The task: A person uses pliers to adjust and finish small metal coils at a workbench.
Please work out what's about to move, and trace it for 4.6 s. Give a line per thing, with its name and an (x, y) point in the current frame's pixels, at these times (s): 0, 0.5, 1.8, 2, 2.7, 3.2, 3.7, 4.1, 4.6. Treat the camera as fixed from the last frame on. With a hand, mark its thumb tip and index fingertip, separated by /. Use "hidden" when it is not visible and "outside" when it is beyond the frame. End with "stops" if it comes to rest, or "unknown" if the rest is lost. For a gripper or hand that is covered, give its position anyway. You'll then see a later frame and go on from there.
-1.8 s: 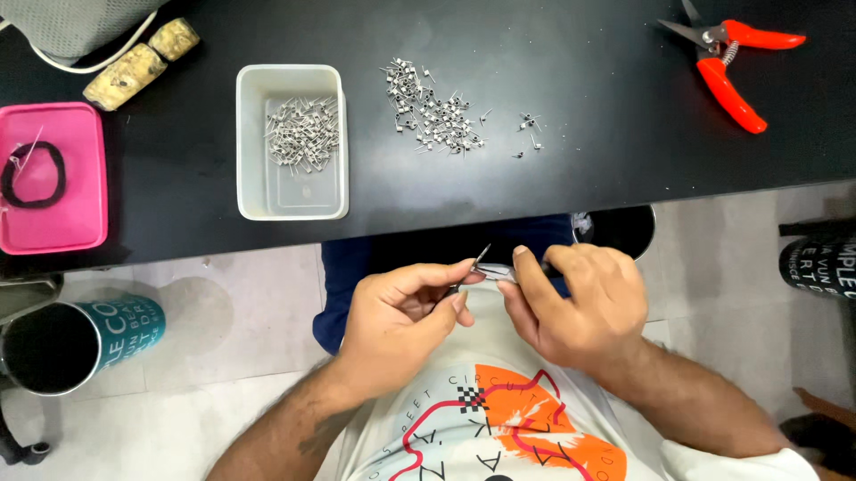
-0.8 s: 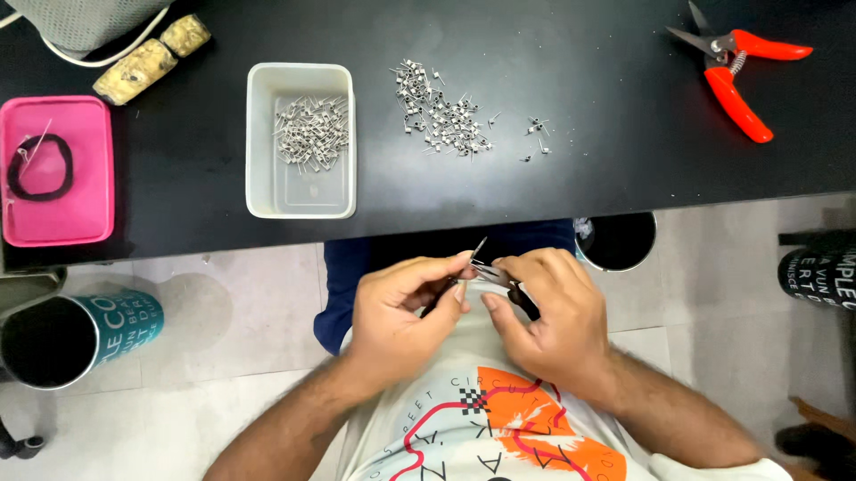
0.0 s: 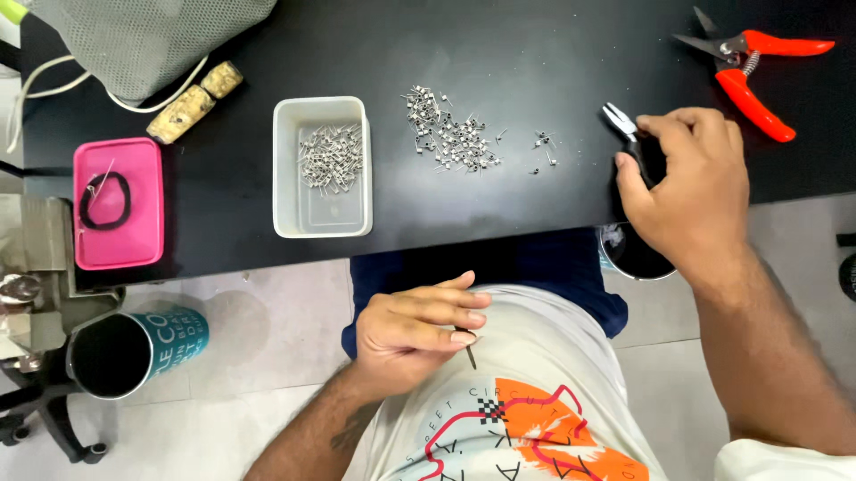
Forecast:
black-handled needle-nose pliers: (635, 144) (655, 137) (655, 137) (655, 137) (639, 139) (578, 174) (629, 247) (585, 273) (534, 305)
red-handled snips: (742, 61) (758, 71) (528, 260) (534, 281) (751, 73) stops
thin black-handled needle tool: (467, 343) (472, 298) (506, 233) (514, 243) (420, 223) (337, 206) (501, 299) (491, 298) (460, 303)
small metal coil: (482, 296) (479, 290) (509, 217) (523, 229) hidden hidden hidden hidden hidden
small metal coil: (552, 162) (552, 162) (552, 162) (552, 162) (552, 162) (548, 166) (558, 251) (523, 274) (463, 282)
left hand: (465, 346)/(466, 343) (478, 317)/(482, 284) (515, 249)/(508, 217) (515, 260)/(517, 226) (262, 203)/(300, 135) (353, 210)/(346, 147) (511, 302)/(526, 277) (505, 304)/(517, 281) (468, 316)/(466, 279)
right hand: (629, 161)/(642, 125) (736, 103)/(767, 42) (528, 282)/(505, 259) (542, 287)/(520, 241) (631, 146)/(670, 103) (558, 166)/(566, 163) (569, 246)/(576, 238) (532, 274)/(536, 264) (532, 313)/(514, 312)

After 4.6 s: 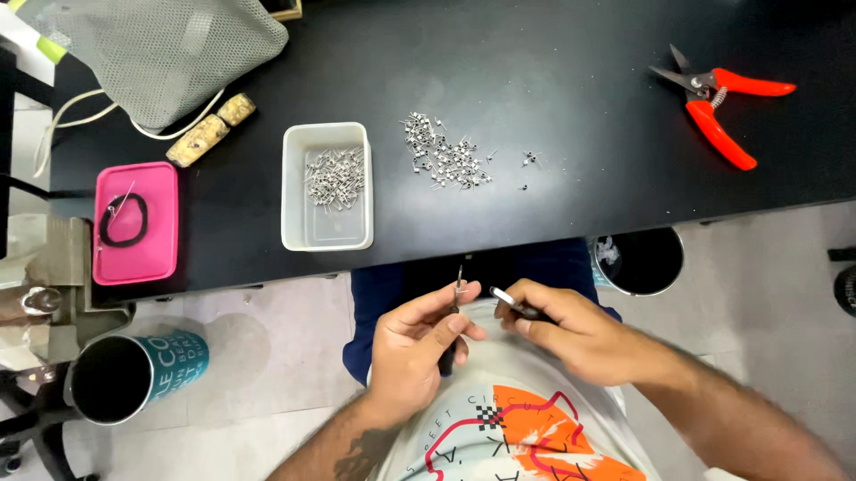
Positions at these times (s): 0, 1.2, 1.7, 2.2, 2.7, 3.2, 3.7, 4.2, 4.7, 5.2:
black-handled needle-nose pliers: (524, 310) (514, 330) (515, 295) (529, 307) (525, 309) (513, 298) (505, 313) (515, 310) (521, 324) (524, 342)
thin black-handled needle tool: (455, 310) (449, 335) (462, 308) (470, 327) (461, 358) (457, 318) (441, 319) (462, 334) (469, 358) (463, 378)
small metal coil: (457, 290) (463, 318) (471, 290) (485, 315) (477, 339) (466, 292) (448, 305) (466, 323) (479, 360) (478, 376)
left hand: (462, 321)/(460, 287) (458, 308)/(438, 361) (467, 320)/(477, 299) (481, 334)/(495, 317) (476, 351)/(488, 322) (461, 327)/(465, 292) (455, 316)/(443, 306) (465, 344)/(472, 321) (478, 366)/(474, 361) (477, 385)/(463, 378)
right hand: (523, 318)/(506, 319) (498, 333)/(509, 335) (503, 298)/(502, 304) (493, 301)/(485, 306) (493, 330)/(484, 296) (501, 299)/(495, 292) (488, 313)/(495, 317) (500, 324)/(508, 306) (512, 345)/(513, 320) (514, 364)/(525, 341)

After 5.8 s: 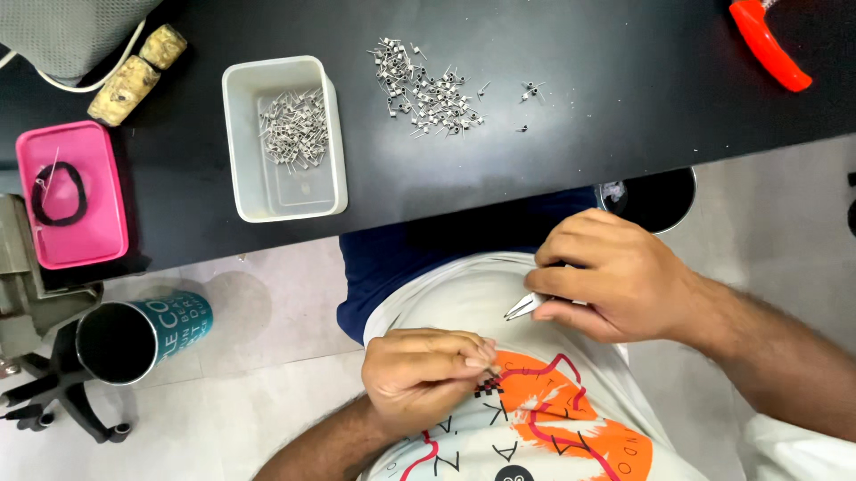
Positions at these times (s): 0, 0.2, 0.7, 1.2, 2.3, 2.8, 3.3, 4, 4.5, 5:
black-handled needle-nose pliers: (548, 297) (545, 317) (536, 330) (539, 327) (525, 335) (530, 341) (533, 335) (531, 334) (539, 283) (537, 256)
thin black-handled needle tool: (481, 374) (479, 364) (475, 360) (479, 359) (474, 362) (478, 365) (482, 363) (480, 362) (450, 316) (455, 268)
small metal coil: (491, 370) (487, 359) (483, 357) (485, 363) (479, 366) (483, 372) (487, 366) (484, 364) (476, 305) (468, 247)
left hand: (491, 373)/(481, 364) (486, 367)/(476, 365) (479, 361)/(474, 360) (481, 363)/(475, 342) (481, 369)/(475, 366) (485, 372)/(477, 371) (481, 363)/(481, 360) (483, 366)/(478, 363) (480, 324)/(473, 320) (468, 285)/(470, 248)
right hand: (536, 319)/(532, 292) (535, 337)/(533, 306) (525, 352)/(533, 318) (534, 348)/(531, 314) (509, 358)/(517, 324) (510, 358)/(528, 320) (515, 356)/(526, 316) (512, 354)/(524, 317) (512, 304)/(518, 280) (529, 264)/(519, 235)

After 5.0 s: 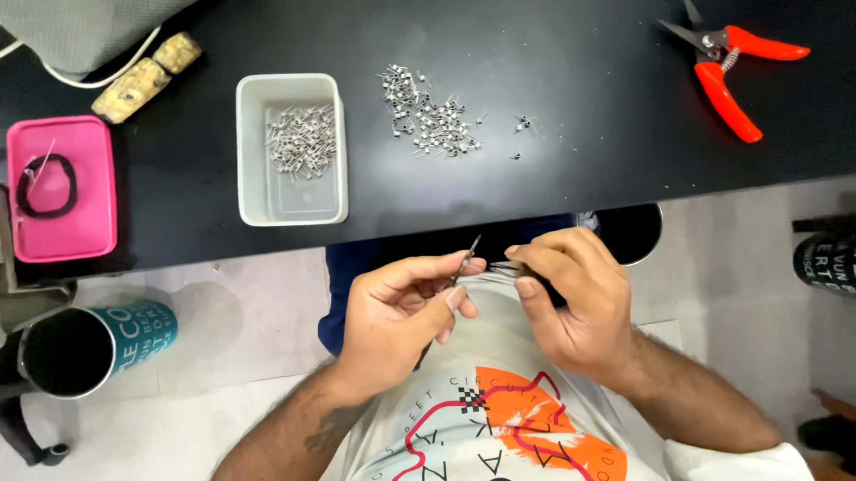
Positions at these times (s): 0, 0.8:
right hand: (524, 278)/(514, 252) (498, 283)/(512, 251)

